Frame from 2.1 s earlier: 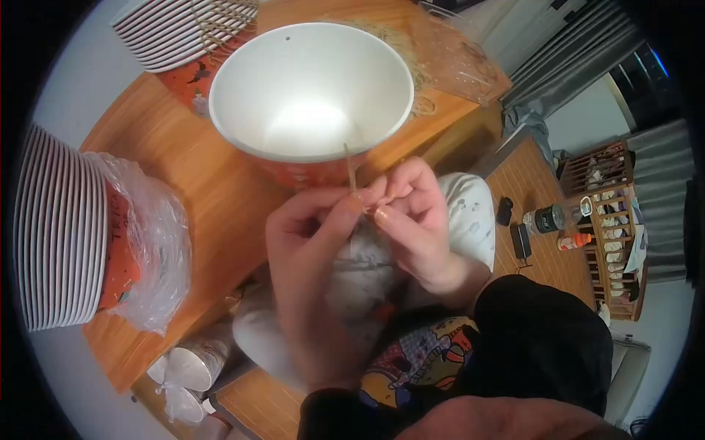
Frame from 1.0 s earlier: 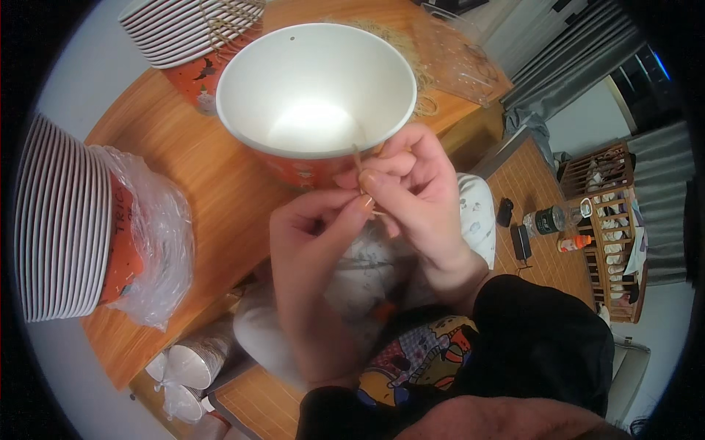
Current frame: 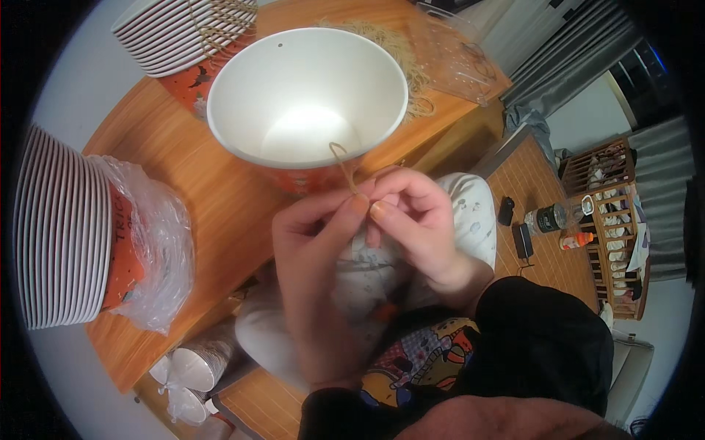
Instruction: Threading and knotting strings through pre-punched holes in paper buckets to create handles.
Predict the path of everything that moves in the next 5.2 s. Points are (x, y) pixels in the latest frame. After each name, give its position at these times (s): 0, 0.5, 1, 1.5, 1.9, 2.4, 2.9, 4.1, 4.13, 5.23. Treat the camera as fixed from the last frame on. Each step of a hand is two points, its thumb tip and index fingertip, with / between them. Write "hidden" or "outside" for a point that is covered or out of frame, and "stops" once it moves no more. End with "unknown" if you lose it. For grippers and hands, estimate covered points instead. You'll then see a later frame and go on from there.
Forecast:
orange paper bucket with white interior: (307, 111) (307, 111) (307, 111) (307, 111) (307, 111) (307, 111) (307, 111) (307, 111) (307, 111) (331, 111)
tan twine string: (354, 185) (354, 186) (351, 188) (349, 187) (361, 189) (373, 197) (376, 204) (385, 232) (381, 225) (359, 226)
left hand: (360, 203)/(366, 189) (352, 202)/(355, 189) (351, 199)/(347, 194) (348, 192)/(347, 186) (353, 196)/(358, 192) (378, 226)/(376, 212) (374, 219)/(379, 211) (334, 166)/(357, 167) (331, 165)/(357, 167) (320, 182)/(328, 180)
right hand: (375, 208)/(369, 193) (372, 207)/(363, 201) (377, 209)/(372, 208) (375, 214)/(372, 216) (380, 218)/(376, 208) (380, 232)/(380, 221) (384, 249)/(392, 243) (406, 288)/(412, 283) (406, 285)/(412, 280) (394, 294)/(396, 292)

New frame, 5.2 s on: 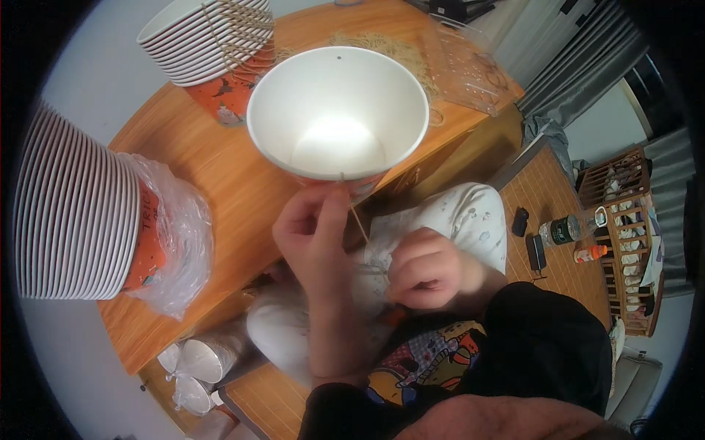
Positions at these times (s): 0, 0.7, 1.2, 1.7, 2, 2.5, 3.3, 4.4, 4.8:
orange paper bucket with white interior: (337, 124) (336, 131) (339, 137) (342, 137) (348, 137) (373, 190) (359, 139) (335, 127) (335, 127)
tan twine string: (362, 229) (365, 230) (373, 237) (372, 237) (375, 241) (414, 179) (415, 105) (413, 140) (415, 142)
left hand: (328, 187)/(335, 186) (341, 205)/(298, 207) (362, 199)/(338, 180) (355, 202)/(339, 187) (353, 203)/(336, 185) (294, 245)/(291, 232) (185, 256)/(208, 245) (367, 210)/(394, 195) (333, 199)/(353, 232)
right hand: (395, 294)/(396, 293) (389, 299)/(390, 296) (389, 310)/(390, 308) (389, 309)/(388, 310) (430, 326)/(426, 325) (531, 105)/(509, 110) (501, 147)/(477, 152) (466, 204)/(446, 227) (463, 184)/(449, 209)

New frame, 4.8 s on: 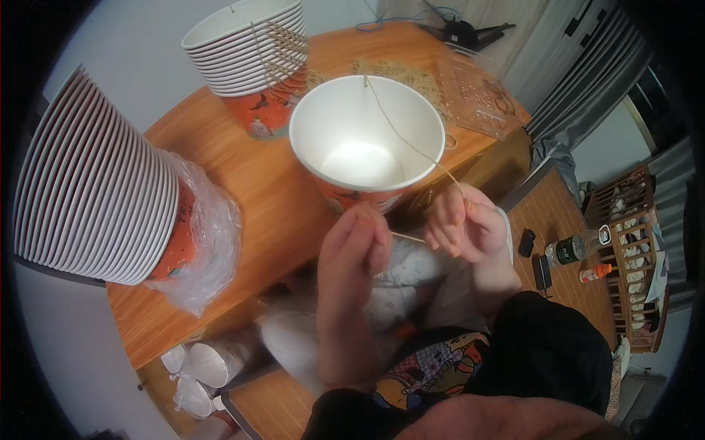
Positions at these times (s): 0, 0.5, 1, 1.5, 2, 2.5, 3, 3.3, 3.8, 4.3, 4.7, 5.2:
tan twine string: (433, 162) (439, 143) (427, 144) (425, 143) (425, 144) (426, 144) (411, 142) (412, 142) (413, 146) (397, 141) (422, 147) (424, 146)
left hand: (362, 208)/(377, 238) (393, 230)/(392, 262) (399, 239)/(398, 260) (404, 241)/(407, 259) (397, 237)/(404, 253) (393, 236)/(400, 251) (368, 212)/(374, 227) (373, 210)/(376, 224) (374, 208)/(378, 216) (375, 206)/(376, 208) (373, 216)/(376, 208) (356, 213)/(354, 208)
right hand: (473, 199)/(461, 221) (442, 222)/(469, 199) (416, 225)/(457, 195) (415, 231)/(466, 189) (419, 217)/(455, 188) (412, 218)/(465, 193) (400, 192)/(396, 178) (399, 193)/(409, 193) (400, 196)/(411, 197) (395, 200)/(382, 185) (408, 249)/(424, 252) (388, 217)/(403, 220)

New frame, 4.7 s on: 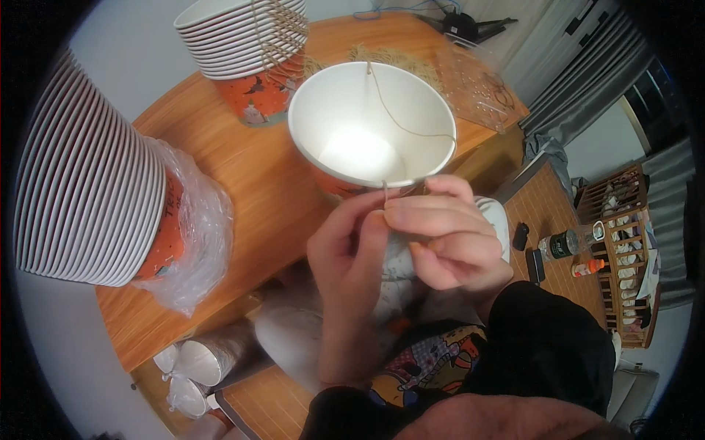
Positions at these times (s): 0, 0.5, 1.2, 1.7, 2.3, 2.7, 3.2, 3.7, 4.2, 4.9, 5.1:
tan twine string: (432, 135) (431, 135) (428, 141) (428, 142) (427, 146) (417, 145) (401, 145) stops
left hand: (377, 208)/(380, 199) (358, 204)/(356, 199) (372, 205)/(369, 195) (373, 206)/(371, 193) (379, 209)/(376, 196) (372, 206)/(361, 194) (360, 207)/(356, 201) (358, 206)/(346, 200) (356, 212)/(348, 199) stops
right hand: (416, 243)/(433, 247) (390, 209)/(407, 212) (394, 228)/(416, 213) (400, 216)/(422, 213) (398, 215)/(421, 209) (391, 203)/(413, 209) (382, 206)/(395, 202) (381, 205)/(406, 217) (374, 206)/(392, 202) (376, 202)/(415, 218) (374, 204)/(412, 216)

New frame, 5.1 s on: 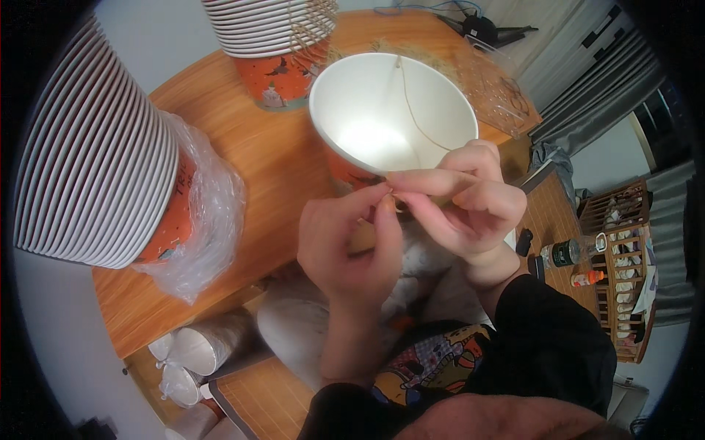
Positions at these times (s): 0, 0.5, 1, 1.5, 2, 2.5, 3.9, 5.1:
tan twine string: (431, 140) (430, 138) (428, 139) (427, 139) (430, 138) (442, 143) (452, 137) (451, 141)
left hand: (384, 203)/(380, 192) (381, 199)/(373, 194) (380, 200)/(375, 195) (381, 197)/(375, 193) (388, 200)/(381, 196) (390, 201)/(385, 198) (399, 195)/(396, 192) (397, 183)/(403, 187)
right hand: (402, 196)/(439, 211) (400, 196)/(441, 214) (400, 196)/(438, 217) (402, 197)/(437, 202) (409, 195)/(452, 190) (418, 193)/(461, 198) (420, 205)/(450, 202) (423, 208)/(458, 198)

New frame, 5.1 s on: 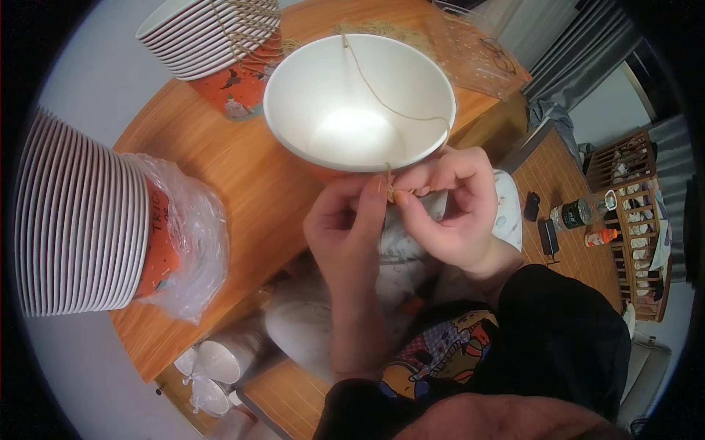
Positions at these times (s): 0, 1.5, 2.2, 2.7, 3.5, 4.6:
tan twine string: (419, 119) (427, 119) (432, 120) (430, 120) (434, 126) (423, 122)
left hand: (367, 176)/(375, 178) (393, 187)/(395, 178) (394, 184)/(407, 176) (377, 170)/(397, 180) (398, 189)/(394, 174) (392, 200)/(395, 191)
right hand: (398, 199)/(436, 182) (438, 181)/(441, 187) (414, 196)/(455, 206) (409, 197)/(453, 190) (434, 184)/(466, 198) (411, 189)/(414, 185)

